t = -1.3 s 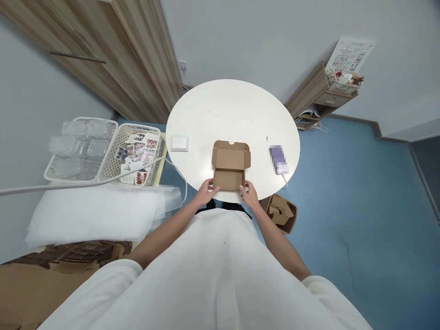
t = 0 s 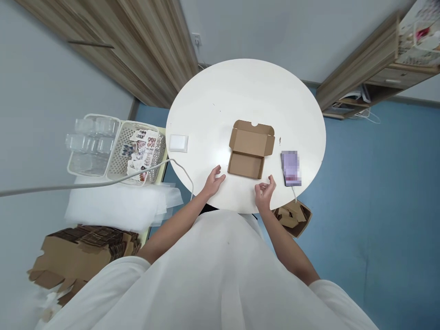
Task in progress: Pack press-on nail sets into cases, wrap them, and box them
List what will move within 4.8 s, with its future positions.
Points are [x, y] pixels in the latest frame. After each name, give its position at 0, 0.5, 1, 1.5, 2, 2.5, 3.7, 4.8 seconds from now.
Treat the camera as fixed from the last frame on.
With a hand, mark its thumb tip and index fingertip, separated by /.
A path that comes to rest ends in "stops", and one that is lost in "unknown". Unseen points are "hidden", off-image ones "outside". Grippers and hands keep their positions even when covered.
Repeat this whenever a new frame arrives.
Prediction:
foam-wrapped nail case: [178, 143] [178, 143] [181, 144] [205, 151] [245, 162] [246, 164] [244, 161] [244, 161]
left hand: [224, 175]/[221, 165] [175, 151]/[169, 145] [175, 147]/[177, 146] [198, 156]/[199, 152] [237, 165]/[237, 160] [235, 170]/[239, 169] [227, 138]/[231, 141] [231, 157]/[225, 148]
right hand: [257, 185]/[271, 175] [196, 158]/[201, 152] [189, 147]/[193, 140] [213, 155]/[216, 146] [252, 169]/[255, 159] [252, 171]/[249, 168] [264, 152]/[260, 146] [252, 165]/[259, 153]

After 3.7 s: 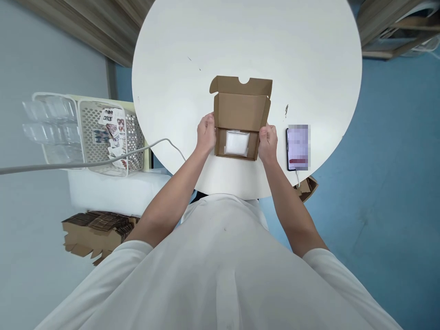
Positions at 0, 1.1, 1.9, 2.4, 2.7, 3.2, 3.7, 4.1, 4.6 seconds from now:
brown cardboard mailer box: [239, 125] [236, 137] [233, 147] [230, 151] [232, 149] [231, 151] [230, 146] stops
left hand: [210, 115]/[218, 116] [220, 139]/[211, 126] [222, 159]/[213, 135] [223, 174]/[215, 144] [221, 169]/[216, 147] [219, 171]/[211, 146] [215, 149]/[215, 140] [213, 141]/[209, 131] [211, 144]/[212, 132]
right hand: [262, 131]/[258, 121] [246, 148]/[257, 131] [246, 161]/[265, 139] [239, 172]/[249, 152] [244, 165]/[249, 153] [241, 171]/[248, 152] [253, 143]/[252, 132] [252, 135]/[250, 140] [252, 136]/[252, 145]

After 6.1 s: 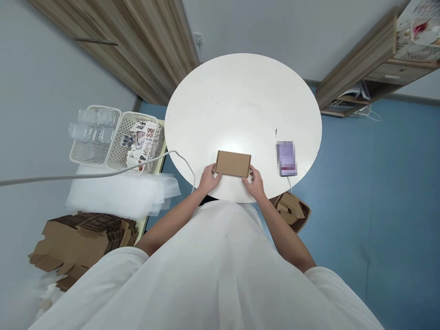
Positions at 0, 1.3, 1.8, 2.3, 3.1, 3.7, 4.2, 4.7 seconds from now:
brown cardboard mailer box: [233, 164] [281, 204] [297, 220] [297, 215] stops
left hand: [221, 174]/[216, 164] [280, 211]/[286, 196] [317, 230]/[324, 220] [304, 224]/[306, 215] [152, 206]/[152, 197] [117, 181]/[117, 176] [122, 142]/[134, 142] [125, 142]/[137, 143]
right hand: [244, 178]/[251, 165] [302, 238]/[304, 231] [333, 258]/[332, 255] [315, 244]/[318, 239] [169, 207]/[169, 203] [138, 158]/[141, 155] [133, 142]/[137, 142] [139, 145]/[141, 143]

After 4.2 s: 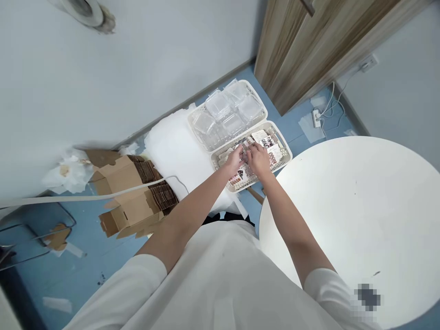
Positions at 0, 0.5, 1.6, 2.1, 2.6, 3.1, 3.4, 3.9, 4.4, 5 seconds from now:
press-on nail card: hidden hidden [271, 252] [318, 307] [346, 313] [330, 293] [318, 276] [294, 239] [279, 209] [279, 208]
left hand: [242, 145]/[245, 147] [240, 142]/[246, 148] [267, 242]/[275, 226] [307, 296]/[304, 284] [326, 299]/[320, 282] [316, 277]/[311, 268] [307, 256]/[307, 253] [287, 228]/[290, 216] [269, 209]/[277, 198] [265, 211]/[272, 205]
right hand: [248, 152]/[247, 149] [248, 155]/[249, 151] [262, 262]/[264, 248] [324, 314]/[322, 296] [349, 320]/[345, 304] [333, 299]/[332, 285] [308, 280]/[325, 265] [284, 244]/[302, 232] [272, 214]/[286, 205] [269, 217]/[275, 208]

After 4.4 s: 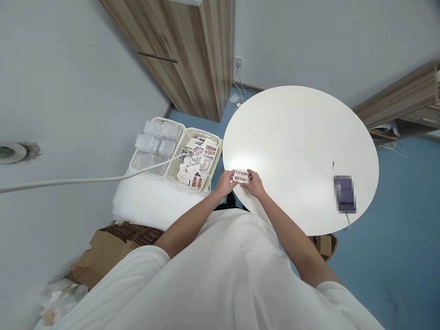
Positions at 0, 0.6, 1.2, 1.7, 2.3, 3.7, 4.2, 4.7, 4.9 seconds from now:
press-on nail card: [241, 176] [240, 175] [238, 161] stops
left hand: [237, 182]/[237, 171] [235, 186]/[237, 178] [235, 175]/[235, 164] [234, 175]/[234, 163] [237, 181]/[234, 169] [171, 226]/[169, 218] [158, 191]/[151, 184] [152, 169]/[144, 162] [149, 171]/[143, 163]
right hand: [242, 184]/[247, 171] [242, 188]/[241, 179] [238, 178]/[240, 166] [237, 179]/[240, 165] [241, 187]/[243, 171] [192, 211]/[188, 204] [166, 179]/[168, 172] [146, 168]/[154, 161] [148, 169]/[156, 160]

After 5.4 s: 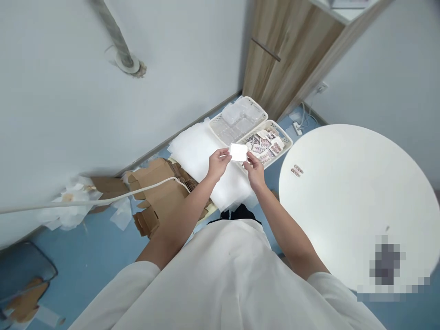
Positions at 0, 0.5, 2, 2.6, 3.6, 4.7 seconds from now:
clear plastic hinged case: [239, 152] [284, 212] [348, 239] [347, 240] [358, 243] [351, 241]
left hand: [231, 157]/[228, 151] [279, 214]/[279, 200] [344, 240]/[335, 233] [338, 250]/[345, 223] [356, 253]/[349, 227] [336, 245]/[334, 230]
right hand: [244, 162]/[246, 153] [296, 221]/[297, 215] [364, 249]/[358, 239] [358, 256]/[352, 246] [362, 256]/[366, 242] [378, 247]/[356, 241]

